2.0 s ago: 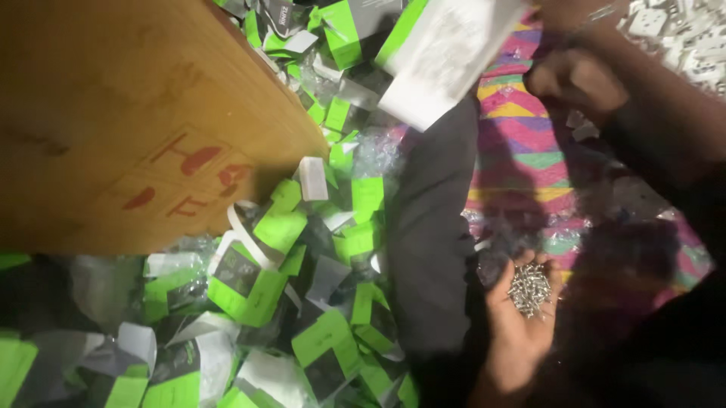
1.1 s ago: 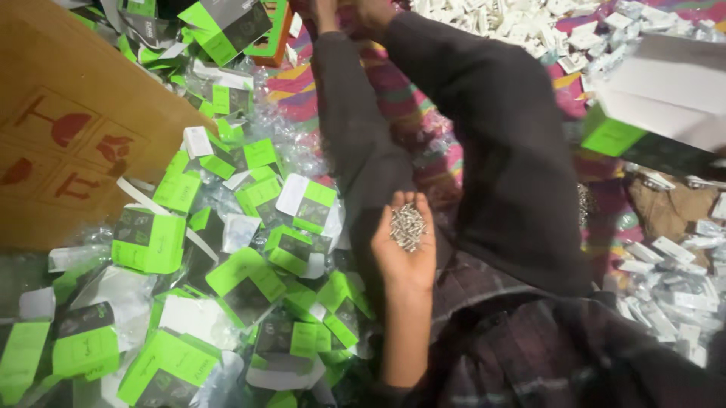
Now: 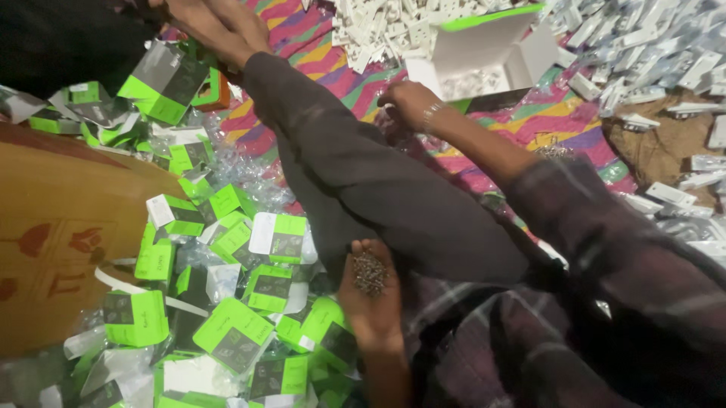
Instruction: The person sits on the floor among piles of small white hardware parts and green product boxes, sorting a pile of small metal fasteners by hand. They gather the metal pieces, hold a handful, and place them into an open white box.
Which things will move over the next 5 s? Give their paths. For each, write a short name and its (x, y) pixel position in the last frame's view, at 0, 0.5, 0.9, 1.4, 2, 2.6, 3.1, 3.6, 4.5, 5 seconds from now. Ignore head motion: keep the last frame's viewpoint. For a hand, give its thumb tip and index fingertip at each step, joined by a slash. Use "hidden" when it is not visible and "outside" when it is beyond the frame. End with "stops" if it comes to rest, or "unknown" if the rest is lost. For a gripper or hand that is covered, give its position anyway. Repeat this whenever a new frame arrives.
handful of small metal screws: (368, 273) (356, 252) (374, 239) (482, 158) (568, 167) (580, 160) (549, 165) (564, 158) (561, 152) (561, 152)
left hand: (347, 259)/(353, 249) (346, 247)/(355, 238) (356, 233)/(368, 220) (453, 139)/(470, 127) (545, 154)/(561, 159) (545, 147)/(568, 145) (513, 171)/(512, 161) (512, 171)/(513, 171) (516, 159)/(512, 158) (382, 170)/(381, 169)
right hand: (380, 109)/(368, 100) (373, 99)/(363, 96) (374, 92)/(373, 82) (577, 123)/(569, 130) (564, 157)/(553, 154) (586, 148)/(581, 149) (568, 159)/(556, 158) (599, 159)/(565, 145) (549, 141)/(558, 126) (537, 163)/(543, 145)

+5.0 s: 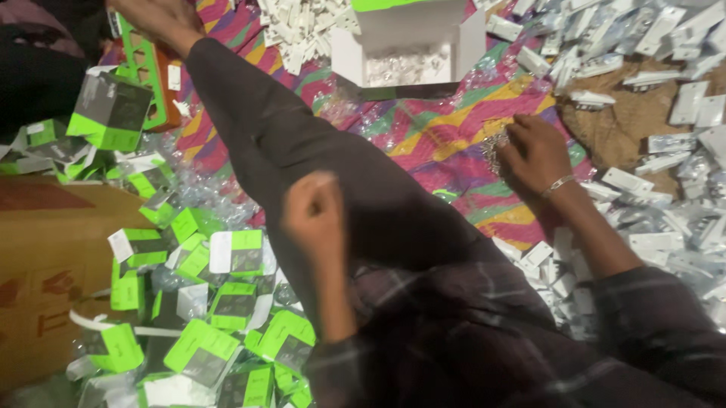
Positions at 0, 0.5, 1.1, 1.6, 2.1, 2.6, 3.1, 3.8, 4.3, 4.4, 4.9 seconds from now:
left hand: (323, 188)/(323, 186) (233, 353)/(223, 362) (262, 265)/(252, 262) (251, 218)/(237, 214) (202, 106)/(179, 102) (170, 58)/(137, 55) (191, 116)/(144, 113) unknown
right hand: (501, 147)/(508, 127) (406, 122)/(406, 101) (367, 95)/(362, 73) (319, 66)/(296, 36) (320, 95)/(318, 58) (289, 87)/(292, 86) (501, 80)/(502, 74) outside (592, 169)/(607, 150) (509, 183)/(524, 157) (402, 215)/(394, 189)

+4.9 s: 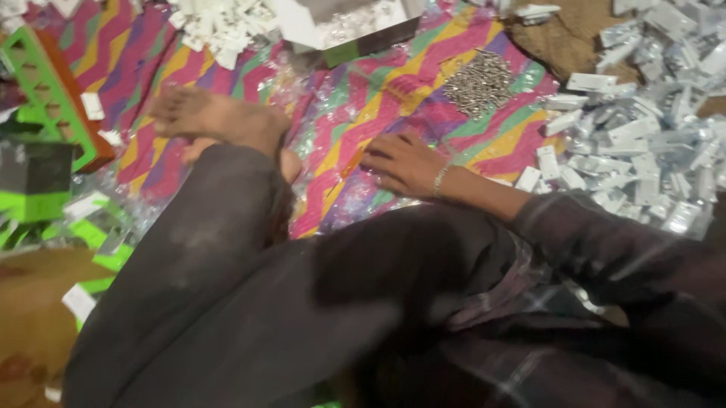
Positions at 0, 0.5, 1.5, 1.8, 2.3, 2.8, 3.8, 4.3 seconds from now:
open white box with green flap: (354, 25) (354, 25) (348, 99) (364, 110) (347, 121) (347, 122) (333, 125) (333, 125)
small orange-handled screwdriver: (355, 161) (366, 168) (387, 138) (400, 121) (396, 115) (393, 108) (455, 63) (473, 63)
left hand: (263, 118)/(166, 95) (266, 134)/(169, 101) (316, 284)/(280, 294) (292, 279)/(271, 282) (286, 280)/(273, 275) (264, 324)/(235, 337) (435, 74)/(442, 70) (445, 69)/(446, 71)
right hand: (380, 185)/(365, 159) (369, 171)/(368, 158) (402, 129)/(386, 116) (417, 124)/(400, 103) (361, 130)/(369, 110) (392, 116)/(397, 109) (446, 81)/(454, 98) (456, 67)/(453, 74)

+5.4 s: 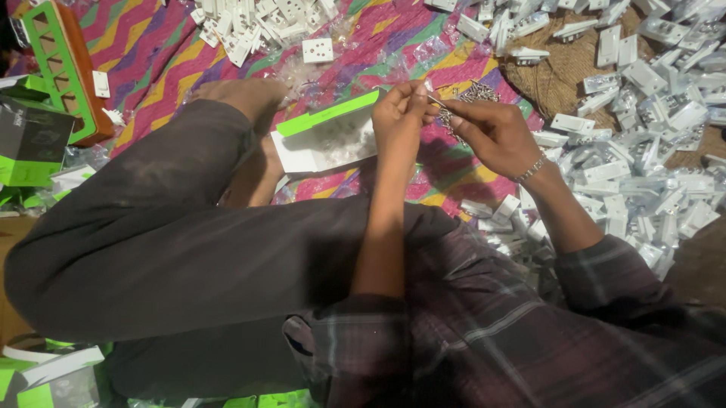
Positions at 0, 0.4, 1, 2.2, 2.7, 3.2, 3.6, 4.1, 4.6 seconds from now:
small orange-handled screwdriver: (445, 107) (446, 113) hidden (472, 80) (465, 93) (445, 109) (433, 122) (458, 92) (470, 82)
left hand: (423, 89)/(427, 88) (431, 99)/(433, 94) (426, 102)/(428, 90) (449, 97)/(449, 99) (430, 100)/(433, 98) (421, 95)/(425, 110) (407, 100)/(417, 109) (430, 86)/(436, 92) (442, 95)/(445, 103)
right hand: (456, 125)/(447, 102) (457, 130)/(447, 108) (430, 91)/(427, 73) (455, 93)/(455, 99) (442, 106)/(437, 104) (434, 116)/(436, 103) (435, 122)/(438, 114) (441, 102)/(444, 96) (451, 91)/(451, 98)

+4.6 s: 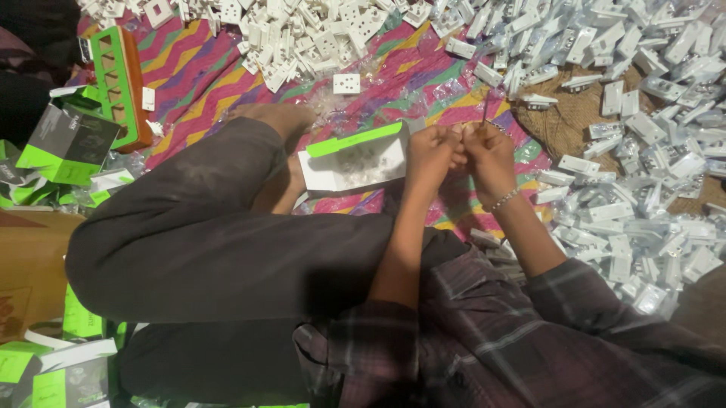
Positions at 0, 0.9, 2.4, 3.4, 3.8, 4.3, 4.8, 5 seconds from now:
open white box with green flap: (355, 159) (355, 159) (374, 148) (352, 141) (350, 155) stops
small orange-handled screwdriver: (483, 122) (507, 112) hidden hidden (464, 120) (447, 115) (427, 110) (442, 108)
left hand: (457, 133)/(459, 139) (465, 121)/(470, 123) (414, 144)/(399, 132) (397, 118)/(391, 116) (434, 110)/(431, 107) (439, 106)/(439, 106) (412, 93)/(424, 98) (415, 90)/(426, 97)
right hand: (466, 130)/(465, 136) (487, 124)/(490, 126) (447, 122)/(437, 123) (419, 126)/(412, 127) (444, 126)/(442, 123) (448, 121)/(442, 130) (427, 120)/(432, 112) (435, 120)/(440, 106)

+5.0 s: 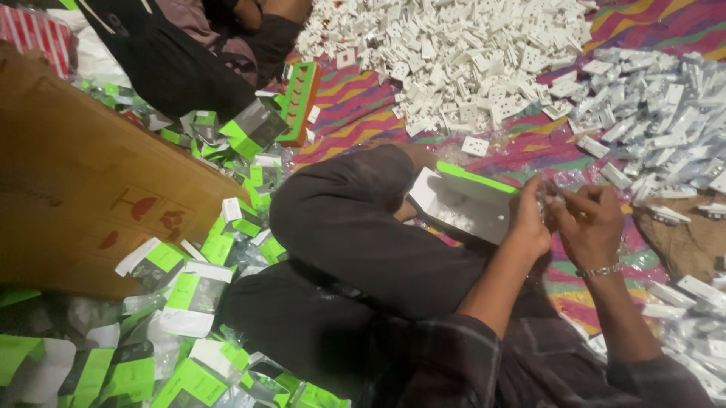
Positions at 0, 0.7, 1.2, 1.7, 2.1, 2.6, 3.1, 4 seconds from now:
small orange-handled screwdriver: (564, 194) (584, 213) (579, 220) (599, 233) (638, 226) (607, 236) (596, 227) (583, 235)
left hand: (538, 173)/(547, 181) (591, 218)/(580, 225) (581, 214)/(570, 219) (583, 224)/(567, 228) (579, 220)/(572, 224) (593, 233)/(587, 234) (581, 219)/(582, 221) (572, 230)/(574, 222)
right hand: (554, 202)/(562, 192) (592, 213)/(582, 213) (584, 220)/(582, 220) (588, 224)/(590, 224) (616, 227)/(614, 225) (595, 242)/(593, 242) (599, 235)/(592, 228) (581, 237)/(581, 230)

